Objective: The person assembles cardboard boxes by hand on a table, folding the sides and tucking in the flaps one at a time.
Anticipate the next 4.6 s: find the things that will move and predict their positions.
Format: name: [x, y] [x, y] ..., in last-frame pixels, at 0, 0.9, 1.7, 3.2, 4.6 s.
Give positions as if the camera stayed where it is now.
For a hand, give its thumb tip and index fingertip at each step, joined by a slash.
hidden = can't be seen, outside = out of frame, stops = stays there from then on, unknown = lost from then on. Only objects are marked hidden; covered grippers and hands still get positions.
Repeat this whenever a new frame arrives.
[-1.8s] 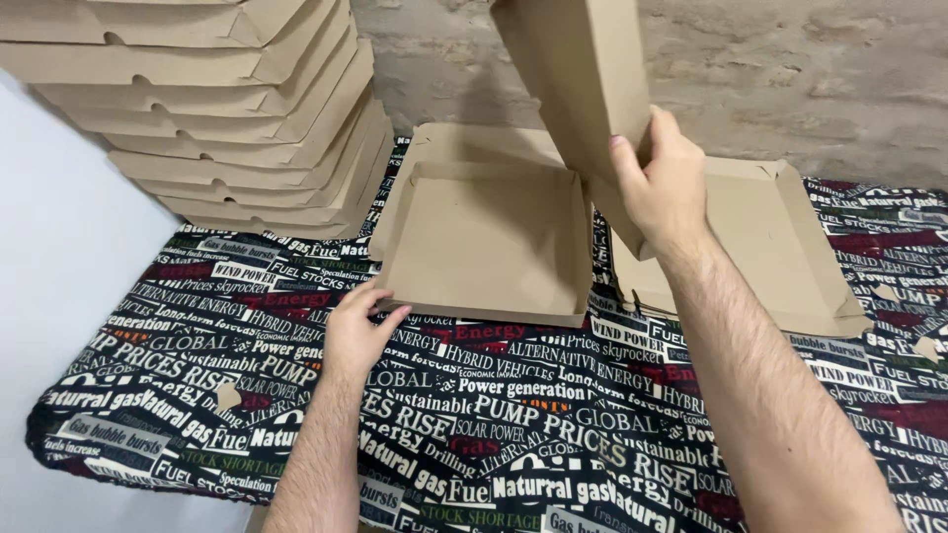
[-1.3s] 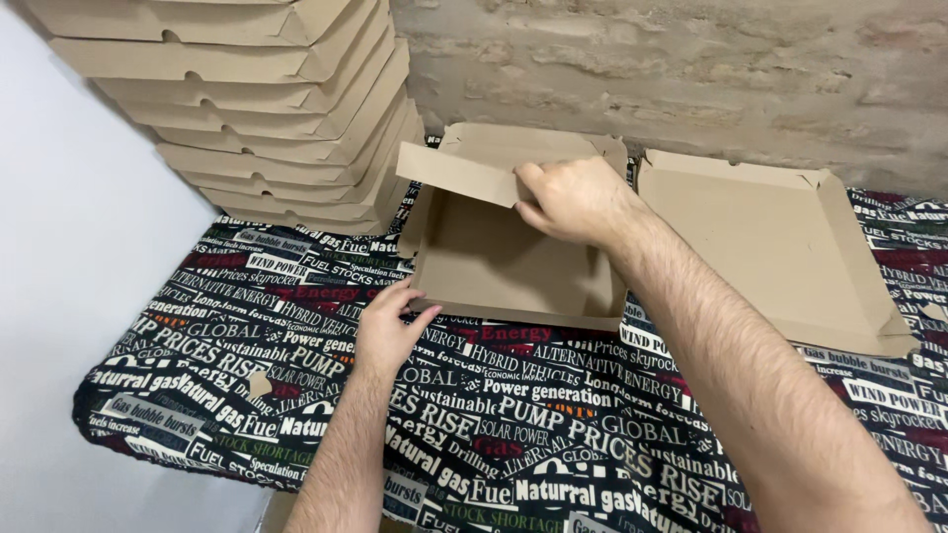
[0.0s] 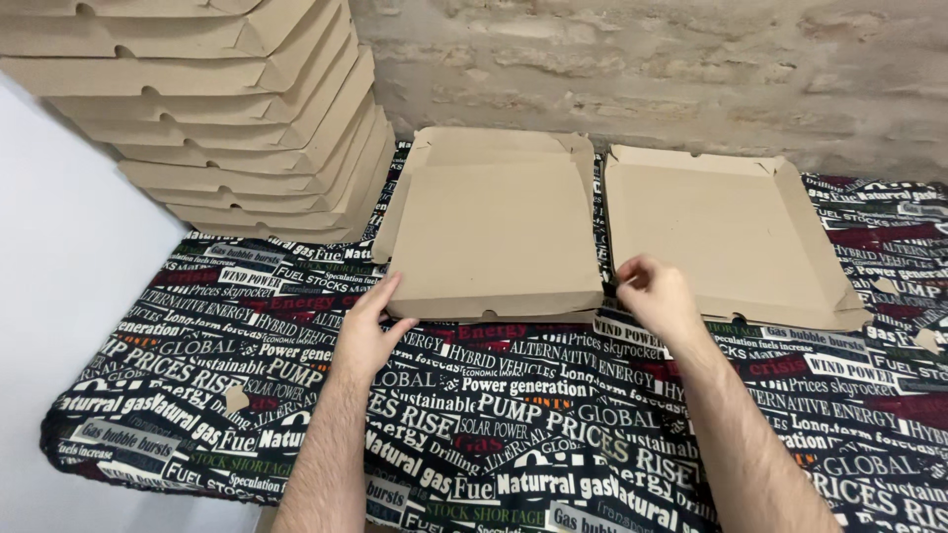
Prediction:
brown cardboard pizza box lid: [496, 237] [494, 241] [494, 223] [198, 333] [214, 320]
left hand: [414, 323]/[398, 272] [407, 298]/[383, 275] [455, 277]/[431, 272] [127, 396]/[120, 424] [534, 302]/[533, 277]
right hand: [617, 292]/[615, 277] [582, 293]/[594, 293] [591, 304]/[588, 316] [580, 298]/[582, 317] [579, 364]/[577, 370]

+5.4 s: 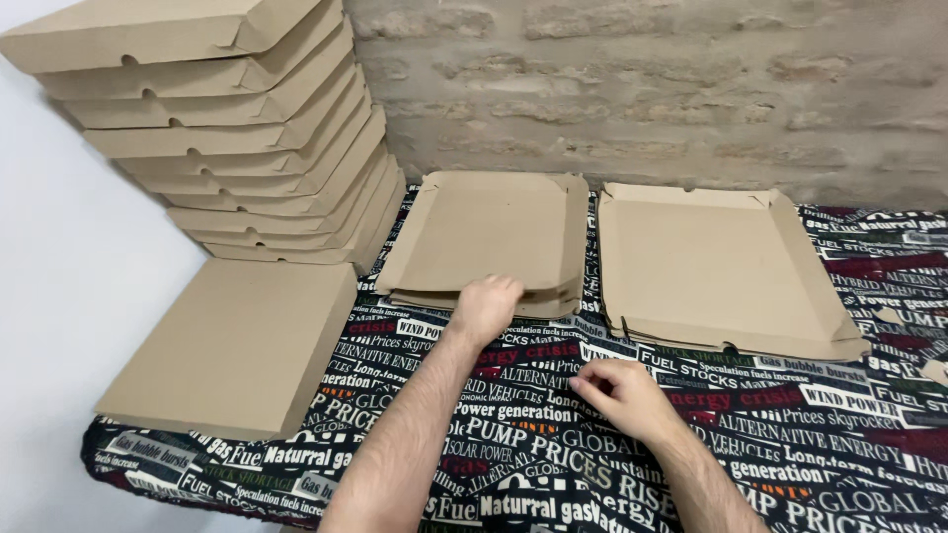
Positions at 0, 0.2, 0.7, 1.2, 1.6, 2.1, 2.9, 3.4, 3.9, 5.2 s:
brown cardboard pizza box base: [489, 237] [494, 238] [559, 303] [630, 270] [639, 283] [641, 273] [592, 264] [587, 305] [650, 269] [633, 264]
left hand: [512, 298]/[515, 299] [526, 301]/[526, 297] [563, 391]/[555, 376] [580, 378]/[573, 369] [575, 365]/[569, 359] [567, 361]/[561, 344] [484, 315]/[483, 308] [474, 303]/[491, 306] [547, 349]/[529, 335] [530, 323]/[518, 308]
right hand: [572, 382]/[576, 388] [593, 358]/[591, 360] [635, 335]/[619, 339] [654, 328]/[653, 331] [651, 332]/[652, 330] [647, 336]/[651, 328] [753, 326]/[682, 297] [693, 322]/[683, 322] [689, 330]/[697, 342] [656, 346]/[661, 334]

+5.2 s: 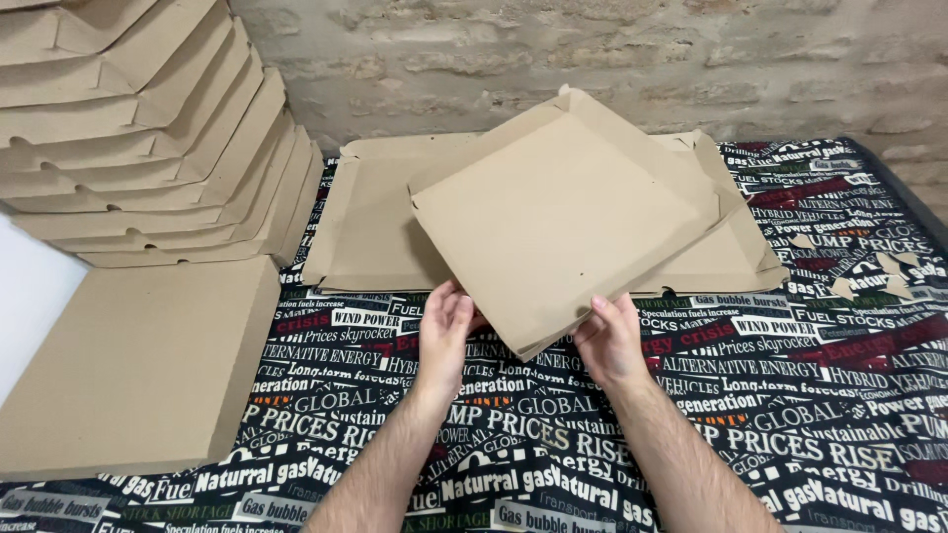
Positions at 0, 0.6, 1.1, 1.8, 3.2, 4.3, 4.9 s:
brown cardboard pizza box base: [566, 222] [545, 230] [537, 272] [578, 229] [569, 216] [579, 238] [580, 238]
left hand: [467, 296]/[455, 281] [415, 282]/[415, 272] [389, 272]/[414, 278] [536, 358]/[504, 318] [469, 293]/[474, 284] [392, 279]/[428, 292] [535, 352]/[523, 351]
right hand: [596, 301]/[599, 288] [719, 277]/[644, 243] [659, 273]/[635, 283] [612, 284]/[618, 276] [602, 292]/[608, 272] [689, 258]/[660, 255] [630, 273]/[632, 272]

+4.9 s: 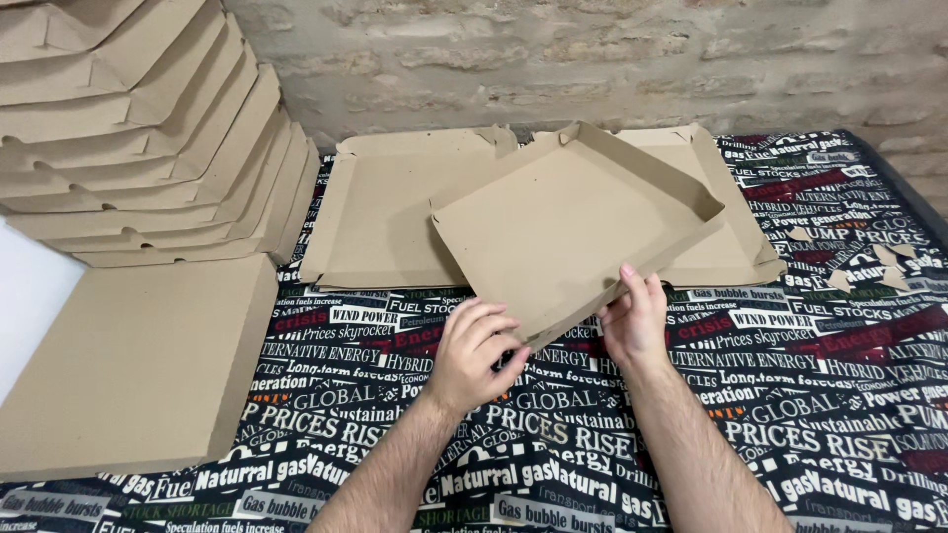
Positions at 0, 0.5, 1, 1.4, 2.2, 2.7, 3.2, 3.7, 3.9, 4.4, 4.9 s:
brown cardboard pizza box base: [575, 232] [575, 219] [538, 234] [426, 249] [406, 261] stops
brown cardboard pizza box lid: [711, 185] [711, 185] [711, 185] [711, 185] [637, 209] [642, 192] [608, 263] [631, 259] stops
left hand: [531, 348]/[519, 346] [530, 343]/[523, 343] [529, 358]/[521, 345] [494, 330]/[485, 333] [493, 342]/[480, 324] [496, 336]/[480, 319] [523, 329]/[513, 291] [557, 315]/[549, 312] [566, 315]/[559, 314] [564, 321]/[557, 303] [549, 314]/[541, 303]
right hand: [626, 268]/[629, 267] [616, 273]/[622, 267] [625, 275]/[616, 267] [580, 281]/[585, 261] [609, 291]/[615, 267] [659, 244]/[658, 237] [649, 301]/[662, 297] [635, 307]/[649, 302] [634, 307]/[649, 304] [634, 309]/[652, 311] [764, 306]/[775, 290]

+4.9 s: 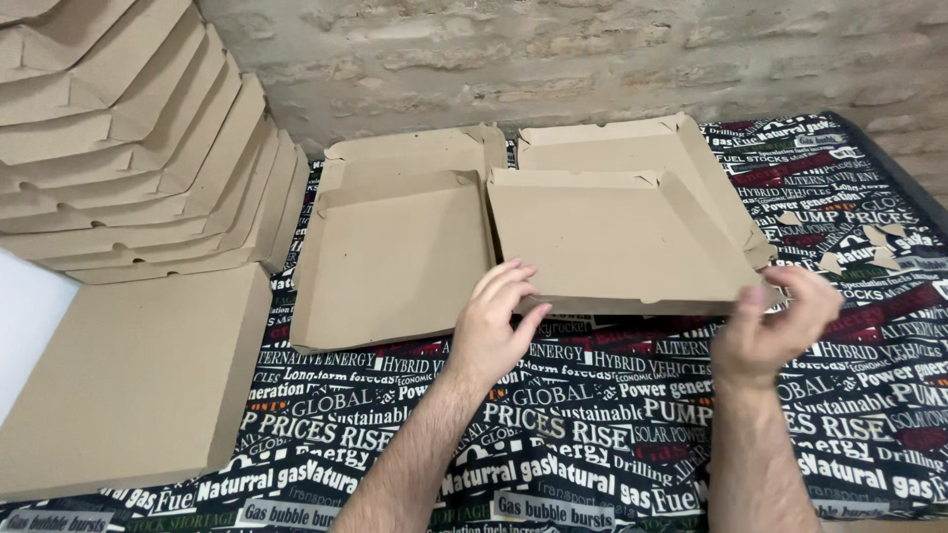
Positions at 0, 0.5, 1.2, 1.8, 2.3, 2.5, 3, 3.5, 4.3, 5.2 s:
brown cardboard pizza box lid: [619, 244] [648, 281] [640, 218] [634, 219] [614, 209] [618, 203] [620, 263] [627, 219] [637, 208] [620, 203]
left hand: [547, 307]/[538, 297] [504, 312]/[476, 303] [576, 355]/[557, 317] [562, 336]/[548, 337] [502, 286]/[482, 270] [492, 287]/[470, 267] [463, 285]/[460, 265] [471, 284]/[447, 265] [575, 348]/[568, 347] [461, 290]/[462, 278]
right hand: [760, 288]/[770, 272] [768, 254]/[738, 264] [718, 277]/[705, 270] [693, 276]/[688, 276] [688, 286]/[675, 270] [737, 276]/[680, 234] [768, 243]/[720, 235] [737, 248]/[705, 239] [675, 277]/[675, 268] [795, 292]/[693, 223]

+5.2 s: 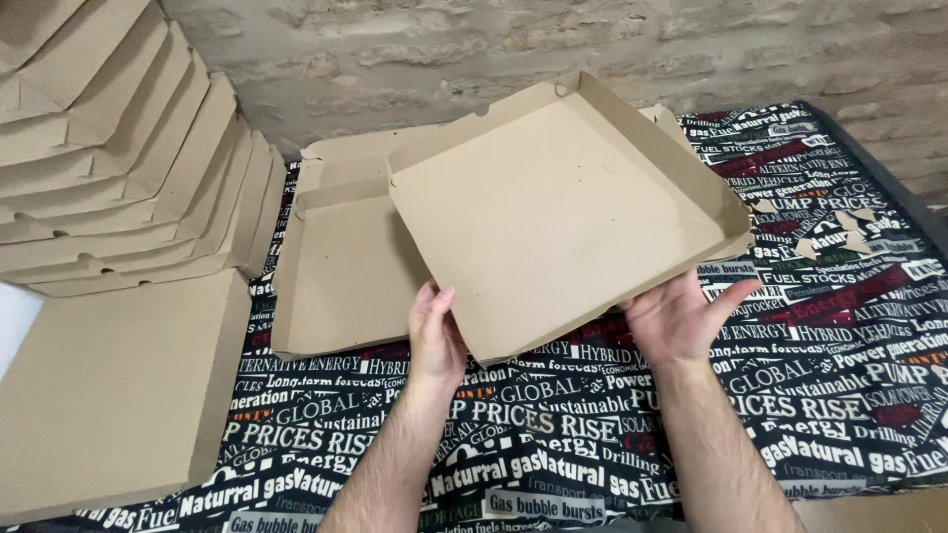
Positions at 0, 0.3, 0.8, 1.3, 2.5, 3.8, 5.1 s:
brown cardboard pizza box lid: [563, 218] [574, 258] [590, 235] [609, 215] [602, 212] [554, 252] [464, 101]
left hand: [440, 292]/[441, 279] [426, 279]/[427, 265] [407, 274]/[440, 283] [553, 345]/[550, 338] [549, 342]/[534, 333] [411, 315]/[407, 279] [335, 347]/[283, 313]
right hand: [765, 283]/[667, 218] [766, 263]/[691, 222] [721, 252]/[672, 243] [678, 272]/[673, 270] [672, 276]/[665, 268] [682, 260]/[658, 265] [495, 128]/[504, 101]

